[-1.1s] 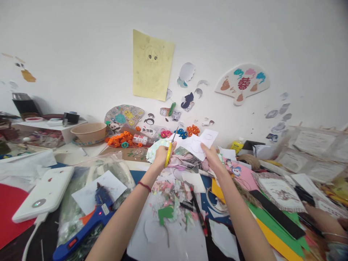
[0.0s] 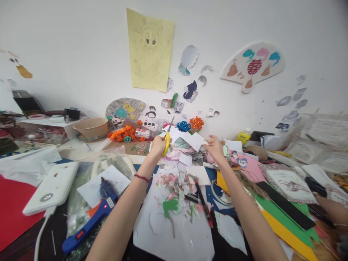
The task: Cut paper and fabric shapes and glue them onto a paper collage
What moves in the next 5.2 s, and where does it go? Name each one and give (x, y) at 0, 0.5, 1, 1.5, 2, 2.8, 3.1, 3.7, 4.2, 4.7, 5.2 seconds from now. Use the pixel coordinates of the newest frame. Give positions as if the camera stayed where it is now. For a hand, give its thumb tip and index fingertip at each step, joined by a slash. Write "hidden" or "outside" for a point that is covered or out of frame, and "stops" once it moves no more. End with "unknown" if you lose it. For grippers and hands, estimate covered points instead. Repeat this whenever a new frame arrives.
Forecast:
red and yellow scissors: (167, 138) (159, 147) (153, 154) (149, 165) stops
white rectangular paper offcut: (185, 159) (185, 159) (185, 156) (185, 153) (190, 143) (182, 145) (181, 146) (181, 148) (178, 147) stops
iridescent sheet with white backing: (231, 232) (231, 232) (231, 232) (231, 232) (231, 232) (231, 232) (231, 232) (230, 229) (235, 226) (230, 231) (229, 229)
left hand: (172, 139)/(169, 143) (157, 146)/(157, 144) (157, 153)/(153, 153) (177, 142)/(175, 147) (179, 138)/(179, 140) (176, 137)/(175, 140) (175, 138)/(175, 141) (175, 139)/(174, 141) stops
right hand: (203, 144)/(204, 138) (189, 162)/(187, 153) (188, 156)/(188, 155) (190, 148)/(188, 149) (230, 143)/(227, 142) (229, 227)/(226, 215) (229, 225)/(227, 215) (233, 243)/(228, 222) (240, 225)/(234, 216) (240, 247)/(230, 221) (248, 247)/(229, 223)

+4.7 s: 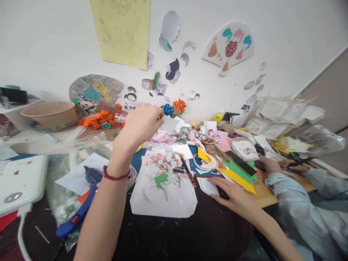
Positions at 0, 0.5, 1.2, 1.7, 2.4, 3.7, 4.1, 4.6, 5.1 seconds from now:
white rectangular paper offcut: (169, 125) (169, 125) (169, 127) (168, 127) (187, 127) (169, 112) (159, 106) (169, 133) (177, 202)
iridescent sheet with white backing: (208, 186) (207, 185) (208, 187) (205, 168) (201, 138) (177, 109) (177, 110) (181, 114) (191, 100)
left hand: (162, 120)/(160, 122) (161, 120)/(160, 123) (161, 122)/(159, 124) (159, 122)/(158, 125) (177, 122)/(177, 127) (161, 109)/(161, 111) (149, 101)/(150, 104) (163, 125)/(163, 129) (186, 143)/(185, 146)

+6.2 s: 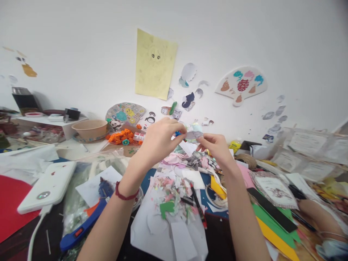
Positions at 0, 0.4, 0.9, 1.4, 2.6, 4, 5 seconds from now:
iridescent sheet with white backing: (196, 129) (186, 140) (184, 146) (185, 146) (184, 141) (186, 141) (187, 137)
small paper cutout with drawing: (192, 136) (182, 146) (181, 152) hidden (180, 146) (181, 143) (182, 139)
left hand: (184, 134)/(184, 137) (174, 142)/(174, 147) (174, 139)/(174, 144) (178, 138)/(178, 144) (179, 131)/(180, 131) stops
right hand: (196, 137)/(195, 143) (189, 145)/(192, 153) (186, 152)/(190, 158) (185, 152)/(188, 157) (186, 150)/(184, 151) (186, 149)/(184, 149) (189, 142)/(190, 149)

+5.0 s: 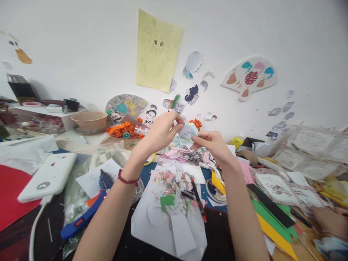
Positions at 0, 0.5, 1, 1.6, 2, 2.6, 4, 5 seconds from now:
iridescent sheet with white backing: (190, 130) (192, 130) (193, 130) (198, 128) (208, 126) (220, 226) stops
small paper cutout with drawing: (185, 133) (187, 138) (188, 140) (193, 143) (193, 141) (205, 148) (193, 158) (195, 157)
left hand: (180, 125)/(182, 126) (183, 130)/(184, 131) (186, 132)/(184, 133) (194, 139)/(191, 139) (192, 135)/(189, 134) (207, 143)/(204, 144) (192, 147)/(195, 150) (195, 146)/(200, 147)
right hand: (193, 136)/(192, 144) (194, 135)/(194, 141) (197, 131)/(195, 136) (202, 126)/(200, 133) (214, 123)/(214, 133) (224, 212)/(222, 211) (198, 163)/(197, 165) (198, 164)/(198, 165)

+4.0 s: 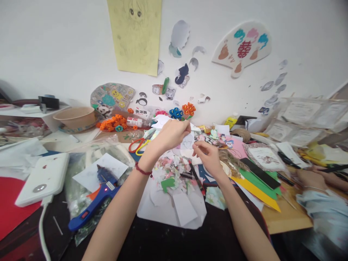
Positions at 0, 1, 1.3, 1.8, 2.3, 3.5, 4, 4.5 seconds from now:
small paper cutout with drawing: (188, 141) (190, 140) (190, 141) (189, 141) (189, 141) (189, 143) (189, 144) (188, 149)
left hand: (185, 131)/(189, 134) (189, 130)/(194, 130) (189, 132)/(190, 135) (187, 132)/(189, 136) (187, 133)/(188, 137) (188, 134)/(190, 137) (188, 134)/(189, 137) (186, 140)/(188, 144)

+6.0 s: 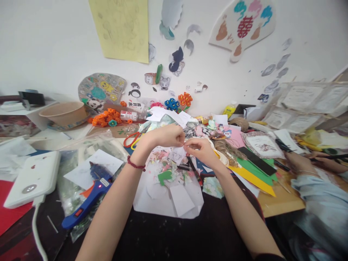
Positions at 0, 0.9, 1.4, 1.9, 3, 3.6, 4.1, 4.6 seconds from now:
small paper cutout with drawing: (179, 153) (180, 152) (180, 151) (180, 151) (138, 204) (136, 196) (145, 187) (143, 187)
left hand: (178, 144)/(181, 147) (178, 140)/(181, 141) (177, 141)/(180, 143) (176, 141)/(178, 144) (105, 203)/(108, 206) (121, 194)/(123, 195) (136, 187)/(136, 189) (138, 187)/(137, 189)
right hand: (184, 148)/(184, 150) (185, 146)/(185, 148) (185, 146)/(185, 147) (185, 145)/(186, 147) (147, 190)/(149, 193) (144, 193)/(143, 188) (150, 187)/(150, 186) (150, 188)/(149, 186)

